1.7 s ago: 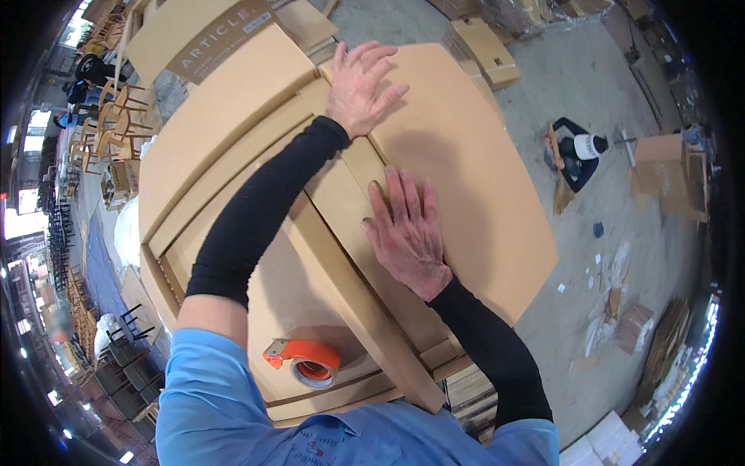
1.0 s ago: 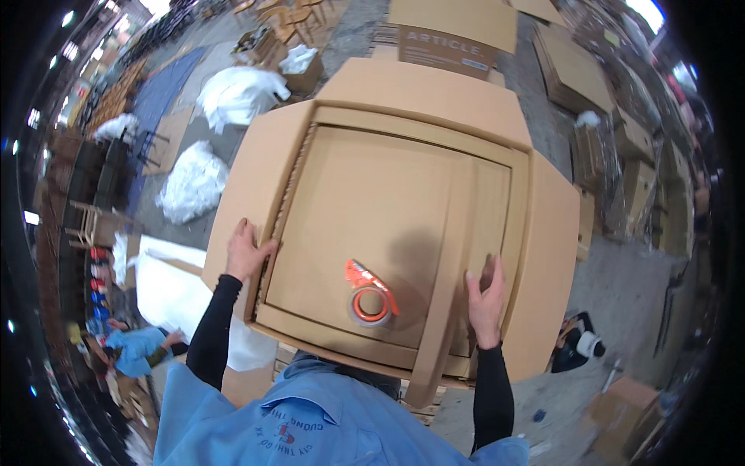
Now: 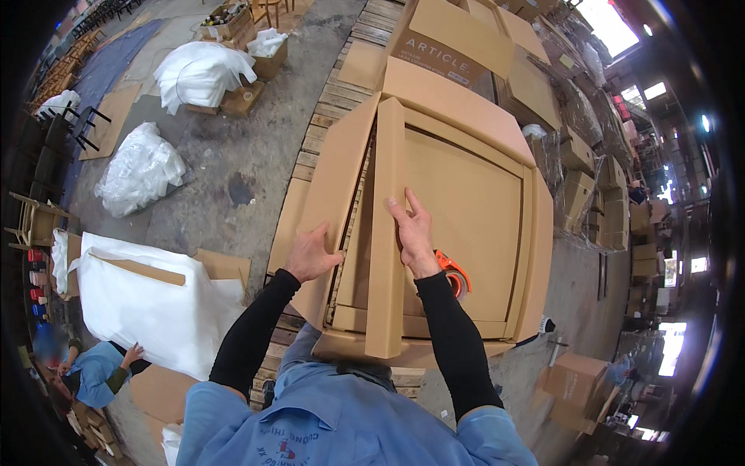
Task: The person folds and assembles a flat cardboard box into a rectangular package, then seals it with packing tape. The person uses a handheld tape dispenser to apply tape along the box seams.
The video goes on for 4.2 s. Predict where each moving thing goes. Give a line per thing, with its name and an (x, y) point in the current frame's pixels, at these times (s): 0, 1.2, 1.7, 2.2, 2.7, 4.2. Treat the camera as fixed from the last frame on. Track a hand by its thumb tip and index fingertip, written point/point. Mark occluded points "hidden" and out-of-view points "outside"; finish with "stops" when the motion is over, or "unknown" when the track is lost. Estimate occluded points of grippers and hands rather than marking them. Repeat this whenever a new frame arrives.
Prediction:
long cardboard edge protector: (388, 221) (364, 209) (365, 201) (364, 198) (349, 194) (370, 345)
left hand: (339, 256)/(325, 236) (352, 312)/(344, 296) (343, 316)/(332, 298) (339, 318)/(325, 286) (330, 317)/(318, 282) (337, 257)/(334, 241)
right hand: (390, 201)/(407, 192) (373, 187)/(400, 169) (359, 110)/(389, 90) (389, 79)/(426, 69) (351, 131)/(382, 115) (351, 359)/(383, 326)

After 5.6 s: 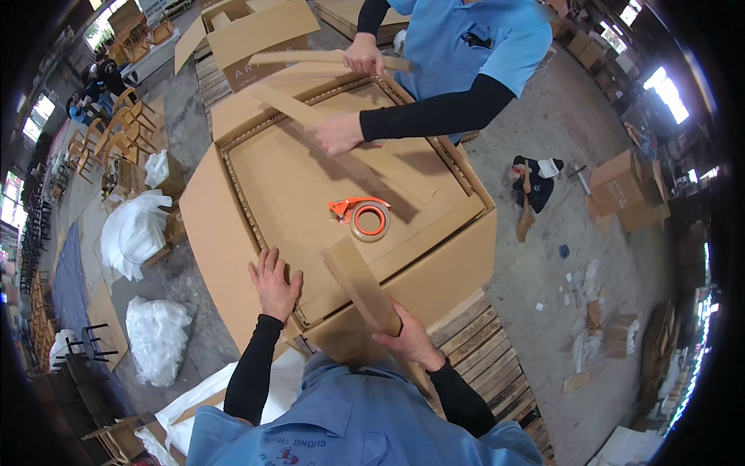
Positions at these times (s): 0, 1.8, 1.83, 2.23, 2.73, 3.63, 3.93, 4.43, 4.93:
long cardboard edge protector: (382, 315) (360, 316) (360, 316) (353, 310) (351, 310) (356, 294) (410, 239) (453, 160) (423, 167)
right hand: (374, 336)/(383, 295) (354, 338)/(360, 294) (354, 338)/(360, 294) (348, 333)/(356, 287) (347, 334)/(353, 289) (350, 319)/(357, 273) (396, 271)/(404, 217) (480, 186)/(451, 98) (411, 211)/(404, 137)

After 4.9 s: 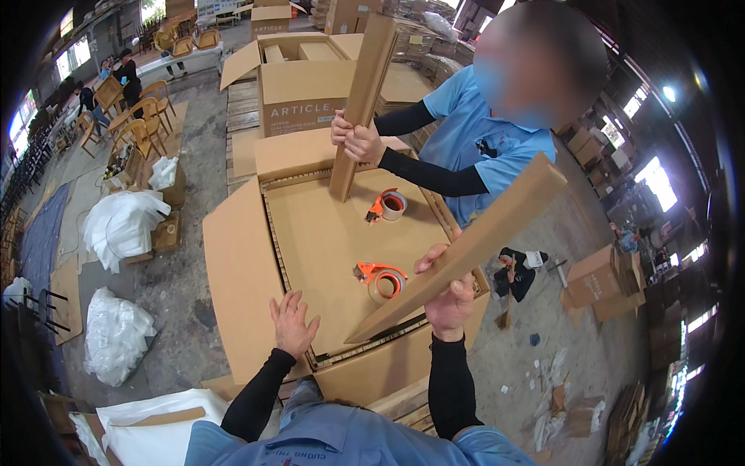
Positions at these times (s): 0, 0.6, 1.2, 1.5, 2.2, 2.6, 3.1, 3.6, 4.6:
long cardboard edge protector: (466, 253) (492, 268) (518, 293) (501, 309) (483, 306) (471, 311) (405, 307) (371, 317) (442, 321)
left hand: (317, 320)/(304, 310) (314, 319)/(302, 308) (317, 320)/(305, 308) (316, 320)/(305, 310) (316, 322)/(305, 310) (315, 321)/(304, 310) (311, 319)/(298, 311) (304, 318)/(294, 308) (295, 315)/(285, 298)
right hand: (455, 284)/(452, 228) (486, 265)/(489, 240) (508, 304)/(502, 271) (487, 326)/(486, 302) (473, 329)/(472, 309) (463, 327)/(463, 310) (400, 323)/(409, 298) (360, 325)/(372, 304) (441, 348)/(453, 322)

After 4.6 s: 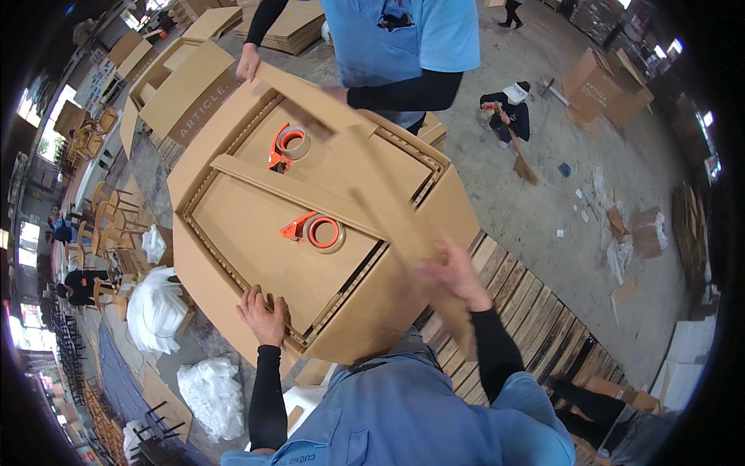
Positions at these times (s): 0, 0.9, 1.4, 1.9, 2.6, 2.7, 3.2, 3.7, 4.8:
long cardboard edge protector: (405, 233) (520, 174) (488, 328) (479, 318) (470, 326) (469, 326) (468, 321) stops
right hand: (415, 267)/(423, 226) (516, 186)/(511, 159) (484, 322)/(490, 308) (470, 316)/(470, 302) (463, 326)/(467, 308) (461, 326)/(466, 310) (461, 318)/(467, 299) (461, 323)/(468, 303) (459, 317)/(462, 297)

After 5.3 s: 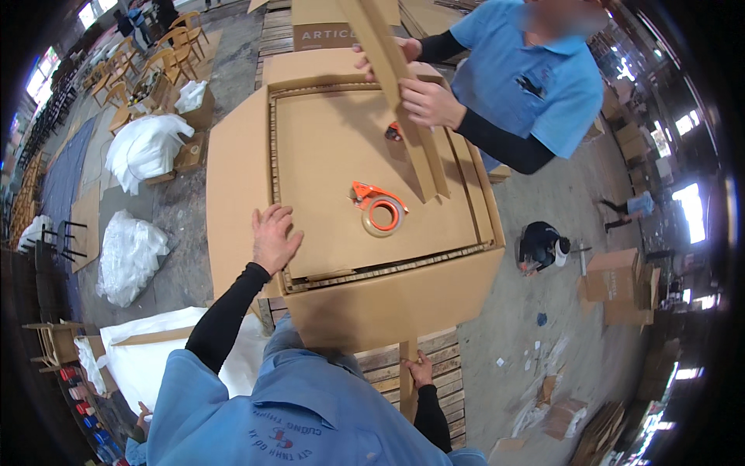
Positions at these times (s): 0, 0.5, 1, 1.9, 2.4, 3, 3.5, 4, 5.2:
long cardboard edge protector: (409, 370) (379, 379) (369, 374) stops
left hand: (299, 235)/(290, 221) (289, 233)/(277, 220) (292, 235)/(281, 225) (287, 235)/(277, 211) (294, 244)/(287, 220) (287, 233)/(279, 219) (301, 232)/(291, 222) (292, 234)/(283, 211) (291, 229)/(276, 199)
right hand: (401, 362)/(415, 349) (371, 365)/(385, 354) (362, 365)/(381, 354) (363, 367)/(379, 354) (359, 364)/(375, 350) (364, 364)/(378, 351) (365, 362)/(374, 353) (358, 361)/(366, 353) (360, 361)/(367, 353)

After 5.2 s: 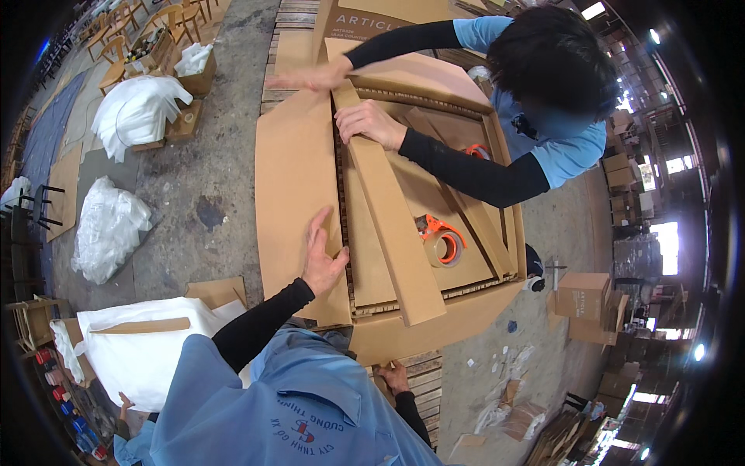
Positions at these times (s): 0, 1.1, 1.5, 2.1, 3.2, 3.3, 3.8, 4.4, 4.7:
long cardboard edge protector: (383, 384) (384, 386) (386, 386) (383, 383) (427, 318) (437, 322) (437, 325) (438, 329) (438, 332)
right hand: (377, 369)/(381, 360) (378, 370)/(382, 361) (377, 371)/(384, 363) (375, 369)/(381, 361) (472, 317)/(471, 311) (474, 317)/(468, 306) (467, 318)/(467, 314) (464, 321)/(462, 314) (466, 324)/(461, 317)

